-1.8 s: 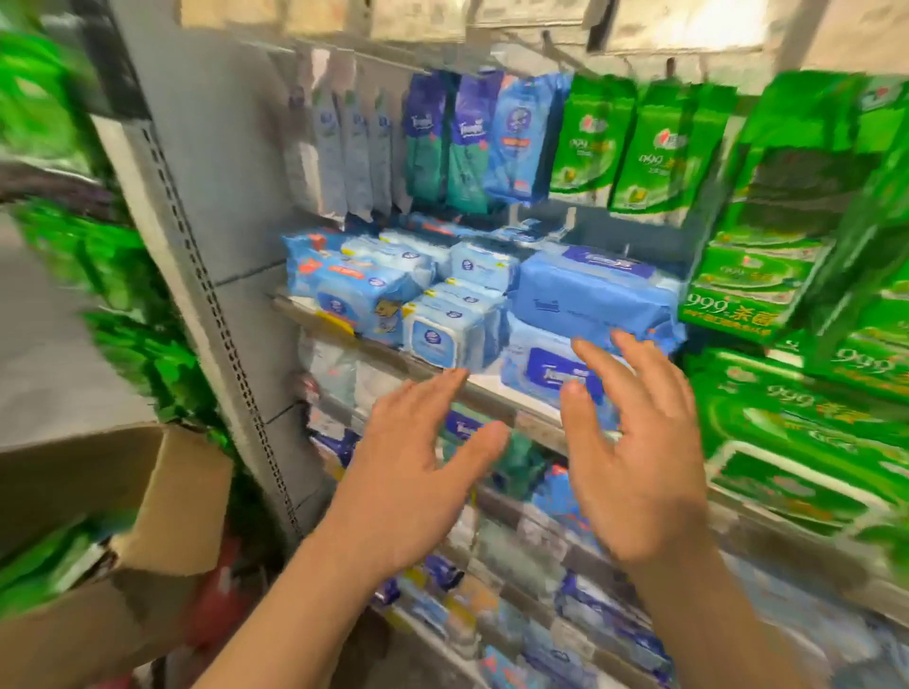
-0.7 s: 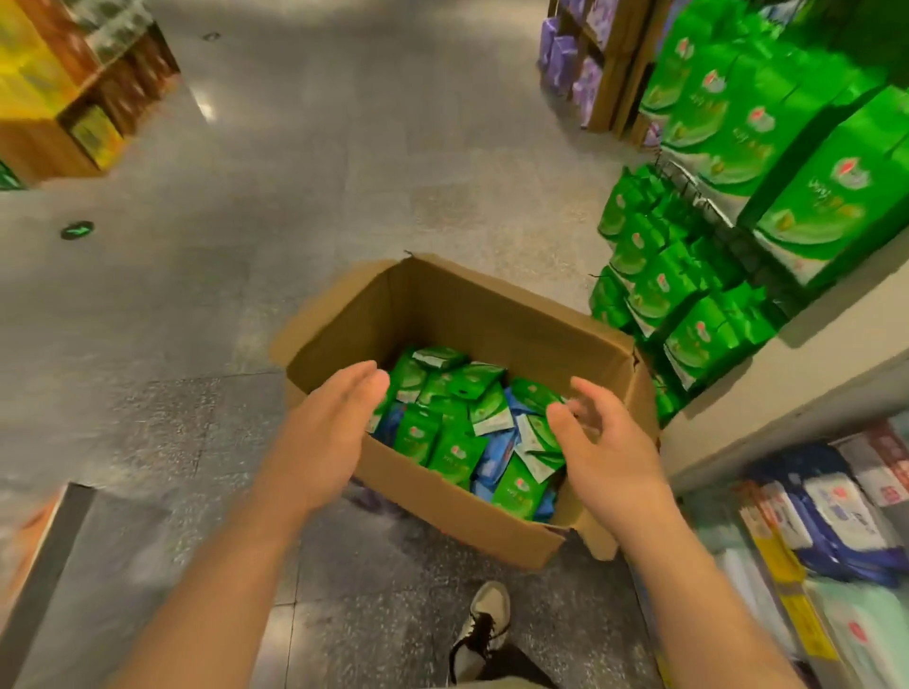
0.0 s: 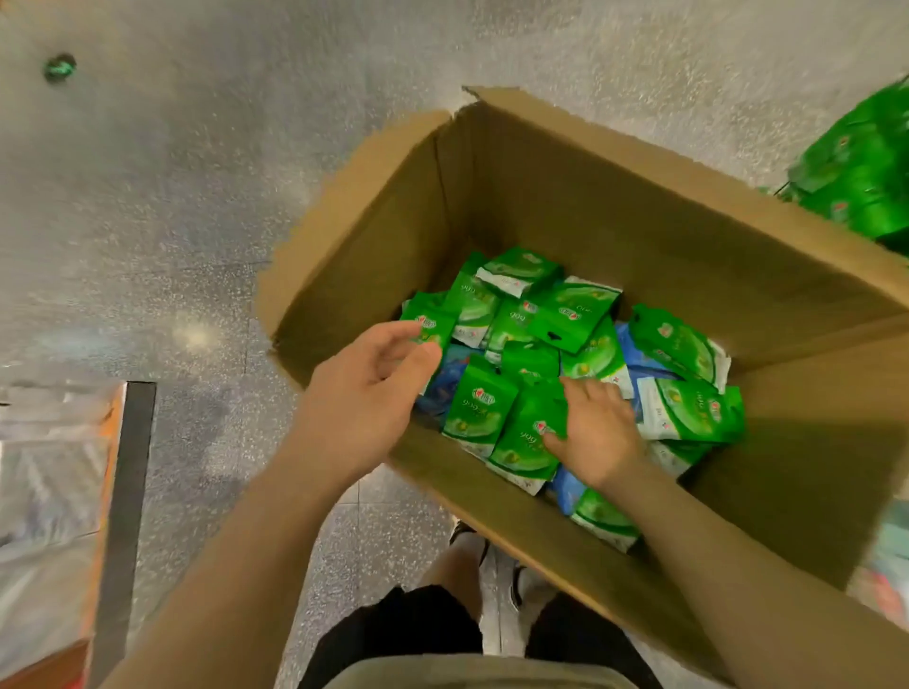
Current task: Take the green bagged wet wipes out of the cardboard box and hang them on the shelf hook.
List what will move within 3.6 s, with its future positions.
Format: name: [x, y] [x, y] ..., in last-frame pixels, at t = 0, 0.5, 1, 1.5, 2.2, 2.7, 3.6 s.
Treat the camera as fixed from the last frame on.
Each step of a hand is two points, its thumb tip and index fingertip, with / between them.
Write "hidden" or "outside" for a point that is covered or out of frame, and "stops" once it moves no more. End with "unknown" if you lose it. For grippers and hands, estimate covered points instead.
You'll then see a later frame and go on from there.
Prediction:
green wet wipes pack: [531, 440] [531, 440] [531, 440] [531, 440] [531, 440] [531, 440] [529, 412]
green wet wipes pack: [574, 313] [574, 313] [574, 313] [563, 308] [588, 357] [483, 355] [423, 303]
green wet wipes pack: [480, 408] [477, 404] [473, 378] [439, 316] [433, 284] [430, 377] [411, 311]
left hand: [431, 344]/[429, 324] [424, 315]/[422, 306] [482, 378]/[462, 302] [453, 307]/[454, 294] [446, 259]/[428, 258] [484, 286]/[496, 306] [424, 287]/[430, 275]
right hand: [538, 430]/[566, 375] [486, 429]/[499, 395] [469, 387]/[490, 333] [548, 328]/[561, 350] [618, 346]/[593, 334] [503, 251]/[470, 258] [529, 433]/[549, 366]

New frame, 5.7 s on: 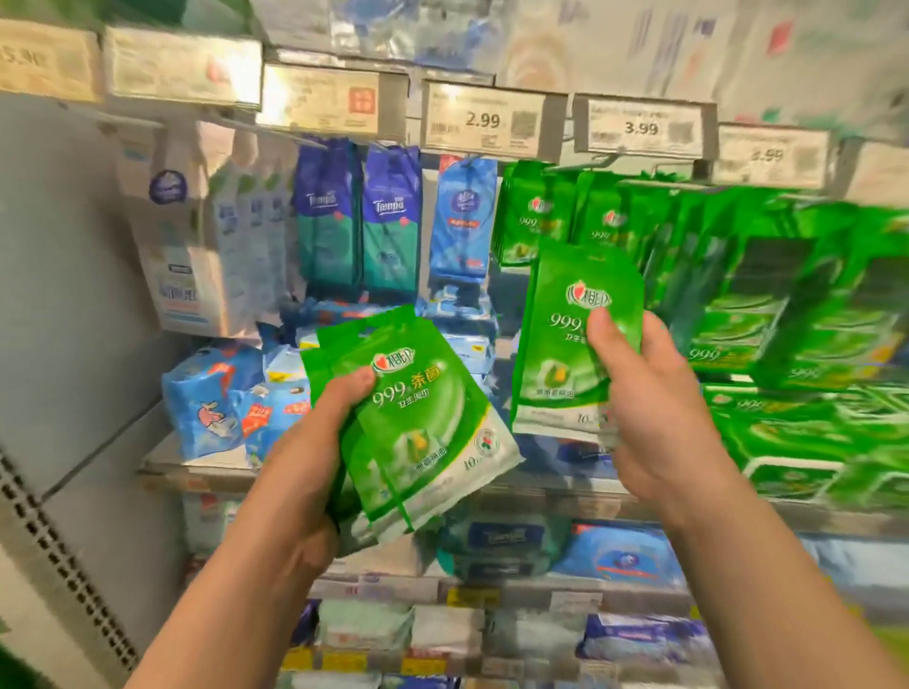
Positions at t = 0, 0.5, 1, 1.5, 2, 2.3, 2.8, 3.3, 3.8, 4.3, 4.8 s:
green wet wipes pack: [575, 341] [606, 243] [581, 243] [546, 224] [565, 224] hidden hidden hidden hidden hidden hidden
green wet wipes pack: [426, 419] [459, 390] [491, 362] [493, 357] [524, 338] [589, 278] [619, 248] [583, 238] [559, 224] [559, 224] hidden
green wet wipes pack: hidden hidden hidden hidden [485, 388] [501, 371] [500, 365] [494, 363] [495, 358] [535, 338] [628, 241]
green wet wipes pack: hidden hidden hidden hidden hidden hidden hidden hidden hidden [500, 377] [511, 362]
green wet wipes pack: [355, 440] [399, 413] [441, 387] [443, 393] [462, 398] [481, 384] [481, 378] [476, 376] [475, 375] [473, 395] [488, 375]
right hand: [587, 310]/[577, 310] [619, 210]/[612, 211] [590, 283]/[596, 313] [558, 265]/[573, 277] [536, 320]/[540, 346] [615, 270]/[608, 283] [649, 252]/[634, 261] [603, 242]/[602, 253] [577, 261]/[588, 264] [550, 315]/[557, 331] [649, 250]/[654, 244]

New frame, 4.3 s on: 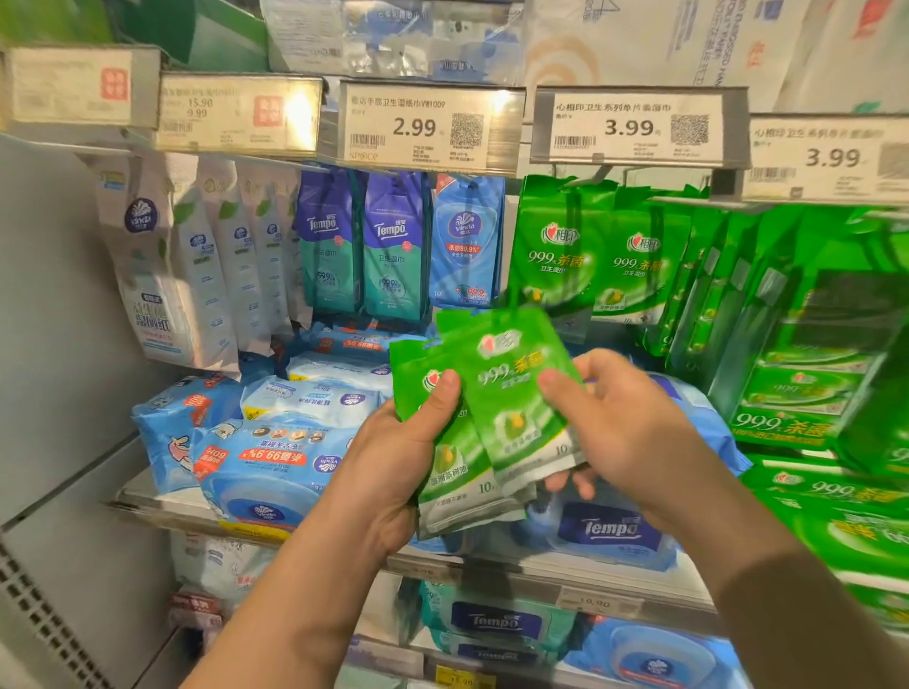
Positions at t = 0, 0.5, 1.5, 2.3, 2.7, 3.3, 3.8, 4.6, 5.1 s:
green wet wipes pack: [514, 395] [618, 281] [562, 250] stops
green wet wipes pack: [454, 448] [475, 427] [555, 441] [776, 330] [685, 291] [677, 269] hidden hidden hidden
green wet wipes pack: [433, 462] [456, 437] [520, 448] [573, 432] [561, 418] [579, 404] [759, 325] [746, 319] [685, 302]
left hand: [464, 381]/[479, 395] [481, 380]/[480, 386] [572, 398]/[569, 400] [584, 395]/[587, 386] [571, 387]/[575, 374] [594, 374]/[592, 353] [723, 377]/[754, 349] [733, 338]/[722, 352] [669, 337]/[631, 387]
right hand: [536, 366]/[549, 384] [655, 291]/[664, 284] [568, 433]/[622, 461] [797, 344]/[787, 352] [718, 280]/[723, 298] [660, 340]/[635, 349] [815, 348]/[772, 352] [803, 319]/[758, 334] [715, 335]/[700, 374]

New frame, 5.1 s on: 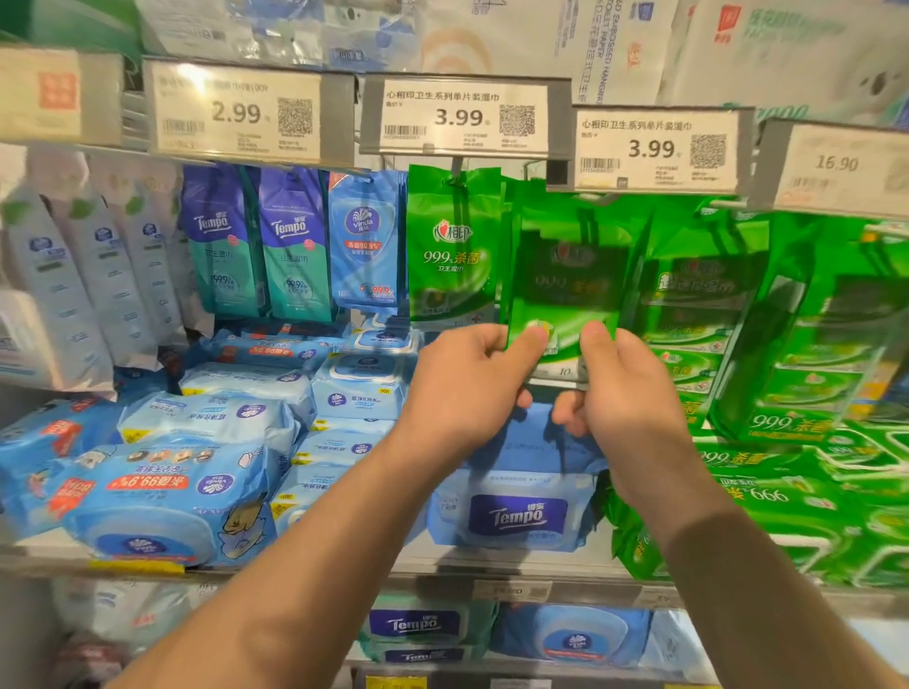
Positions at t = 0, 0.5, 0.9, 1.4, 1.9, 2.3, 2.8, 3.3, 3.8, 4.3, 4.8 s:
green wet wipes pack: [568, 291] [549, 254] [537, 255] [537, 255] hidden hidden hidden hidden hidden hidden hidden
left hand: [546, 326]/[516, 377] [538, 286]/[528, 331] [531, 308]/[506, 364] [225, 583]/[170, 512] unknown
right hand: [592, 322]/[581, 360] [547, 334]/[539, 316] [545, 335]/[548, 331] [299, 503]/[303, 494] unknown

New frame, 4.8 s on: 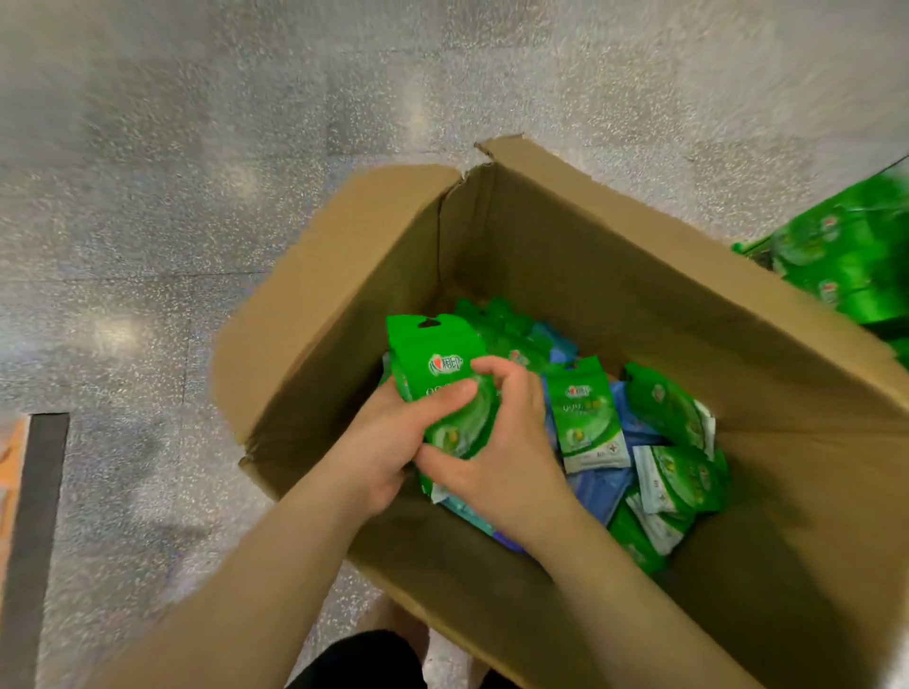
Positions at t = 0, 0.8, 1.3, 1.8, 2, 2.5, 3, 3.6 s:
green wet wipes pack: hidden hidden hidden hidden [515, 347] [517, 356] [518, 361] [497, 342]
green wet wipes pack: hidden hidden [472, 316] [472, 316] [468, 308] [526, 372] [430, 378] [407, 395]
green wet wipes pack: hidden [461, 332] [571, 350] [433, 383] [429, 390] [440, 405] hidden hidden
green wet wipes pack: [443, 391] [410, 405] [415, 397] [392, 402] [388, 403] [409, 423] [404, 403] [388, 415]
left hand: [473, 390]/[468, 368] [425, 383]/[419, 359] [435, 360]/[418, 347] [453, 360]/[432, 339] [448, 365]/[429, 341] [464, 354]/[439, 346] [437, 376]/[424, 338] [412, 390]/[412, 350]
right hand: [421, 458]/[470, 370] [446, 360]/[476, 326] [597, 337]/[595, 318] [482, 323]/[500, 316] [452, 323]/[482, 301] [530, 350]/[513, 339] [493, 369]/[533, 382] [482, 375]/[509, 369]

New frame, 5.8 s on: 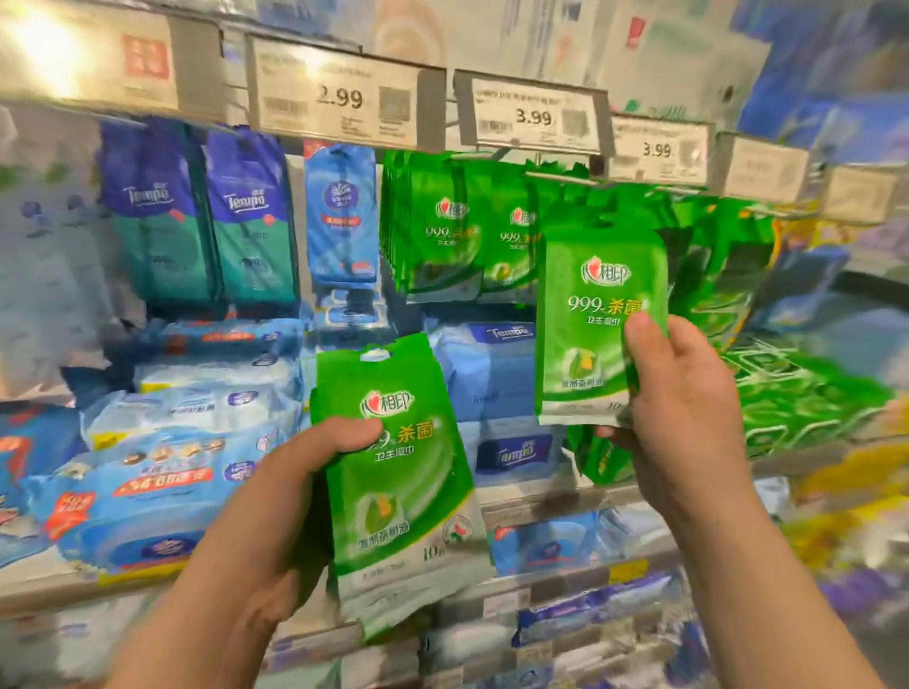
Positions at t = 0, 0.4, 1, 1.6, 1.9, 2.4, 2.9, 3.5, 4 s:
green wet wipes pack: [599, 324] [633, 274] [540, 239] [610, 231] [610, 231] [610, 231] hidden hidden hidden
green wet wipes pack: [401, 476] [430, 439] [470, 390] [577, 372] [660, 286] [652, 281] [565, 251] [643, 238] [643, 238]
green wet wipes pack: hidden hidden hidden [470, 436] [495, 421] [456, 423] [451, 431] [468, 416] [530, 274]
green wet wipes pack: [405, 519] [421, 483] [442, 437] [470, 448] [487, 431] [450, 434] [443, 443] [416, 429] [422, 411]
right hand: [635, 310]/[620, 333] [651, 265]/[625, 281] [542, 265]/[534, 289] [524, 349]/[519, 377] [650, 287]/[655, 264] [647, 280]/[633, 273] [562, 264]/[558, 285] [467, 381]/[500, 408] [561, 272]/[547, 264]

